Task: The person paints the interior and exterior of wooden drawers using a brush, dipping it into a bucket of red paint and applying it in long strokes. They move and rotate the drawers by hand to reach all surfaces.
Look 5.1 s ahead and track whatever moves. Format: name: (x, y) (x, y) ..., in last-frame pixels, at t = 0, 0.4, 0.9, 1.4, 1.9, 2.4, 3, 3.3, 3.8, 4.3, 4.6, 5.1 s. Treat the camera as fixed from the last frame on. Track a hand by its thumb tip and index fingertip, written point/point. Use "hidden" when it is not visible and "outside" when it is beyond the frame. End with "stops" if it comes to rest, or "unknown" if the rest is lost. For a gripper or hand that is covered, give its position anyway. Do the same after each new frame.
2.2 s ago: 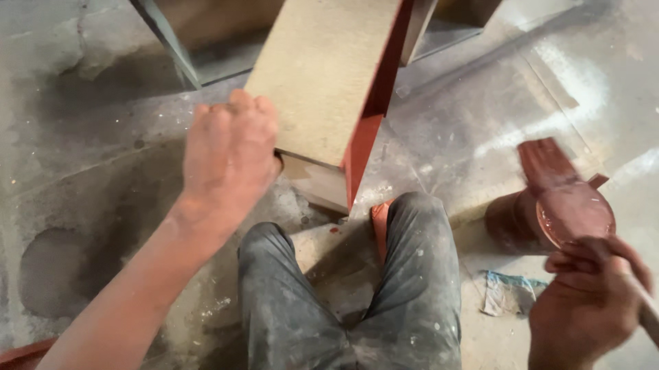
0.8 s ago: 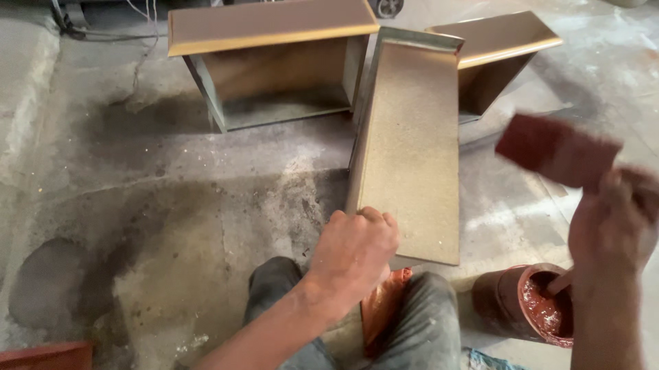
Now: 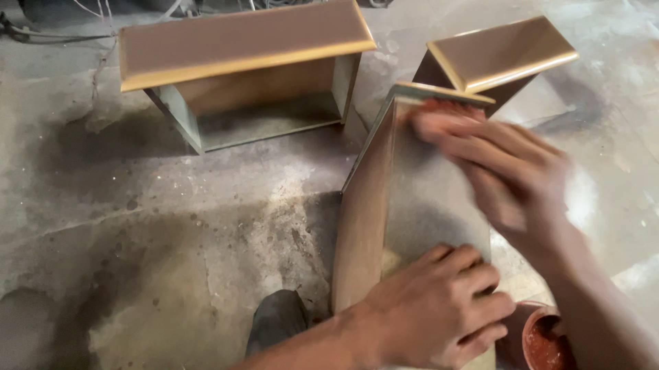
wooden drawer with red paint: (417, 211) (424, 221) (418, 215) (408, 227) (381, 246) (398, 256) (423, 268) (418, 274) (422, 236) (409, 238) (398, 229) (399, 225)
wide paintbrush: (458, 123) (483, 112) (515, 126) (420, 132) (448, 231) (563, 127) (568, 348) outside outside (447, 82) (412, 183) (458, 109)
left hand: (494, 336)/(491, 312) (493, 314)/(485, 294) (485, 300)/(485, 292) (490, 316)/(485, 311) (373, 348)/(369, 343) (369, 336)/(372, 326) (356, 346)/(354, 304) (353, 351)/(346, 300) (350, 330)/(339, 265) (365, 329)/(328, 255) (368, 330)/(334, 260) (367, 338)/(337, 256)
right hand: (454, 147)/(440, 141) (466, 123)/(472, 111) (505, 134)/(509, 128) (419, 150)/(416, 148) (435, 235)/(424, 227) (603, 144)/(601, 134) (565, 344)/(574, 348) outside outside (460, 57)/(477, 58) (437, 183)/(432, 182) (465, 117)/(469, 101)

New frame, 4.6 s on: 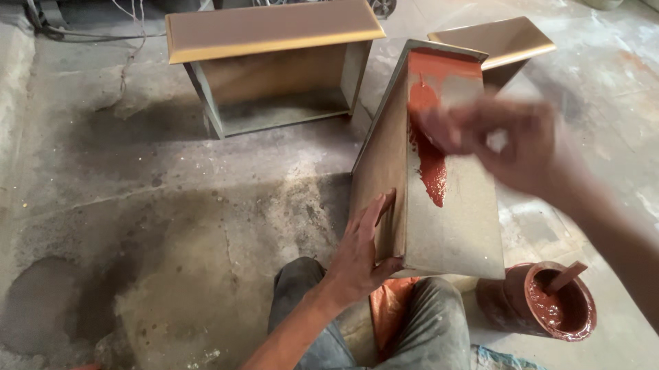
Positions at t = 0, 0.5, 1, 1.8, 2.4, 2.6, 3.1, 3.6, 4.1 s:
wooden drawer with red paint: (430, 170) (431, 167) (436, 172) (440, 167) stops
wide paintbrush: (443, 128) (473, 77) (436, 127) (492, 125) (485, 80) (498, 109) (517, 204) (495, 265) (574, 247)
left hand: (405, 262)/(379, 196) (406, 266)/(379, 198) (409, 275)/(381, 203) (405, 263)/(367, 189) (411, 265)/(379, 188) stops
right hand: (463, 126)/(459, 126) (479, 82)/(481, 70) (446, 135)/(437, 141) (497, 123)/(503, 110) (499, 61)/(505, 66) (501, 102)/(506, 107) (526, 193)/(526, 193) (502, 260)/(512, 266) (599, 236)/(601, 236)

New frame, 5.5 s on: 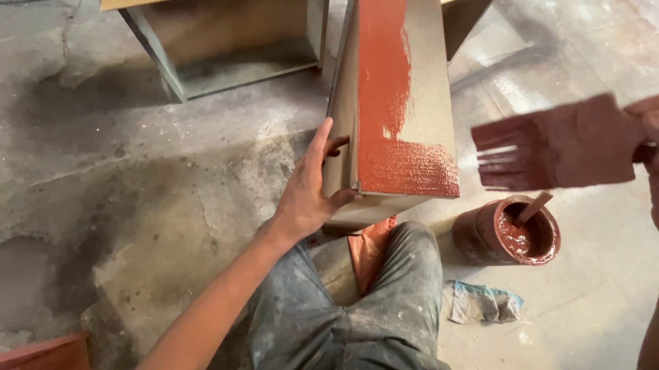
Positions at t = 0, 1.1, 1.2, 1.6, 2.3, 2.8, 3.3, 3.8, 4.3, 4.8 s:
wooden drawer with red paint: (393, 92) (394, 96) (394, 96) (393, 105) (394, 106) (395, 104) (397, 104) (399, 106) (395, 96) (397, 100)
wide paintbrush: (587, 142) (503, 105) (485, 35) (428, 29) outside outside (437, 188) (395, 31) (479, 207) (544, 234)
left hand: (366, 198)/(328, 116) (350, 202)/(350, 124) (347, 201)/(350, 126) (351, 201)/(348, 130) (337, 189)/(349, 122) (325, 188)/(348, 124) (344, 199)/(354, 127) (358, 203)/(355, 127) (355, 201)/(348, 125) (315, 183)/(331, 133)
right hand: (539, 185)/(543, 184) (505, 88)/(507, 79) (491, 35)/(496, 28) (456, 29)/(448, 31) (469, 16)/(464, 16) outside (478, 238)/(453, 213) (408, 45)/(389, 45) (509, 268)/(497, 242) (578, 288)/(581, 275)

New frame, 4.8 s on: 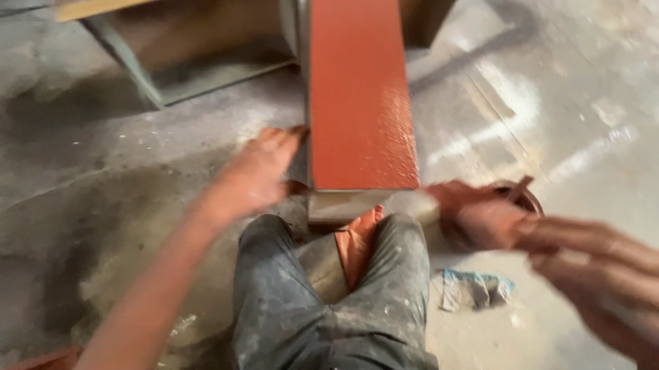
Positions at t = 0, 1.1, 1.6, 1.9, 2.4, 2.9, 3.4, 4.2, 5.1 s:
wooden drawer with red paint: (358, 92) (308, 111) (340, 96) (338, 106) (332, 105) (265, 83) (337, 148) (302, 170) (260, 192)
wide paintbrush: (494, 221) (567, 244) (593, 276) (556, 267) (550, 273) (542, 179) (559, 208) (533, 194) (533, 194)
left hand: (281, 183)/(292, 132) (267, 129)/(271, 120) (293, 8)/outside outside outside outside outside outside (191, 102)/(236, 89)
right hand: (527, 273)/(528, 261) (572, 238)/(572, 239) (606, 289)/(597, 291) (582, 272)/(578, 272) (563, 256)/(561, 258) (532, 202)/(536, 197) (509, 223)/(507, 211) (429, 163)/(429, 149) (425, 142)/(416, 159)

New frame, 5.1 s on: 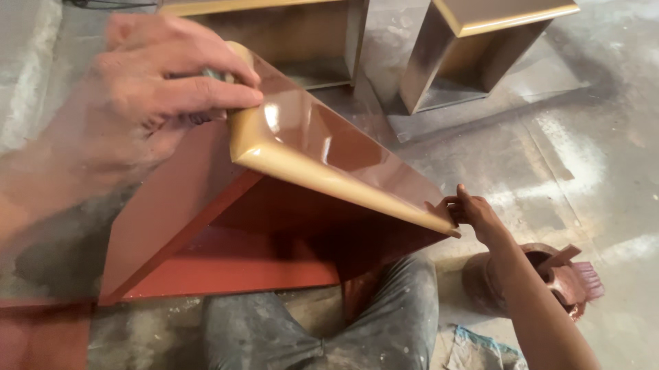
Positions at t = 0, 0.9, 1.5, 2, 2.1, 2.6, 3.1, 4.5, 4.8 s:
wooden drawer with red paint: (278, 200) (313, 189) (239, 138) (101, 156) (96, 156) (78, 178) (102, 162) (40, 181) (40, 181)
large unpainted wooden drawer: (283, 36) (283, 36) (283, 36) (283, 36) (283, 36) (283, 36) (283, 36) (264, 7) (280, 44)
left hand: (213, 107)/(257, 103) (148, 97)/(158, 66) outside outside outside outside outside (191, 77)/(184, 74) (188, 115)/(181, 109)
right hand: (461, 187)/(448, 201) (457, 162)/(447, 189) (389, 81)/(382, 117) outside outside outside/(57, 14) outside (384, 22)/(384, 22) (407, 70)/(415, 65)

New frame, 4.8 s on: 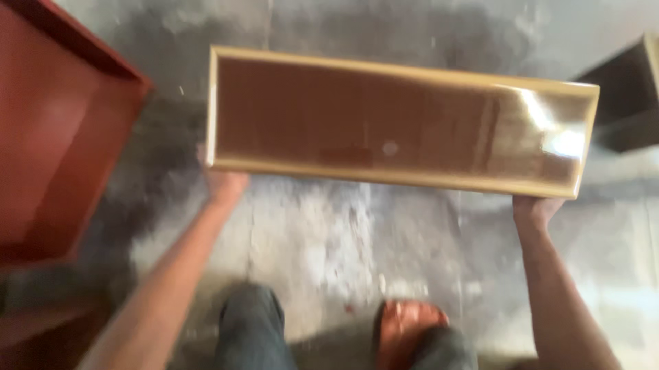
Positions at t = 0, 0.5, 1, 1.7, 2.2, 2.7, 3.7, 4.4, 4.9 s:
large unpainted wooden drawer: (396, 123) (368, 297) outside outside outside outside outside outside outside
left hand: (241, 148)/(233, 139) (223, 179)/(216, 167) (286, 194)/(283, 176) outside/(453, 317) outside/(398, 304) outside/(449, 308) outside outside outside
right hand: (544, 161)/(554, 152) outside outside (540, 308)/(595, 304) outside outside outside outside outside

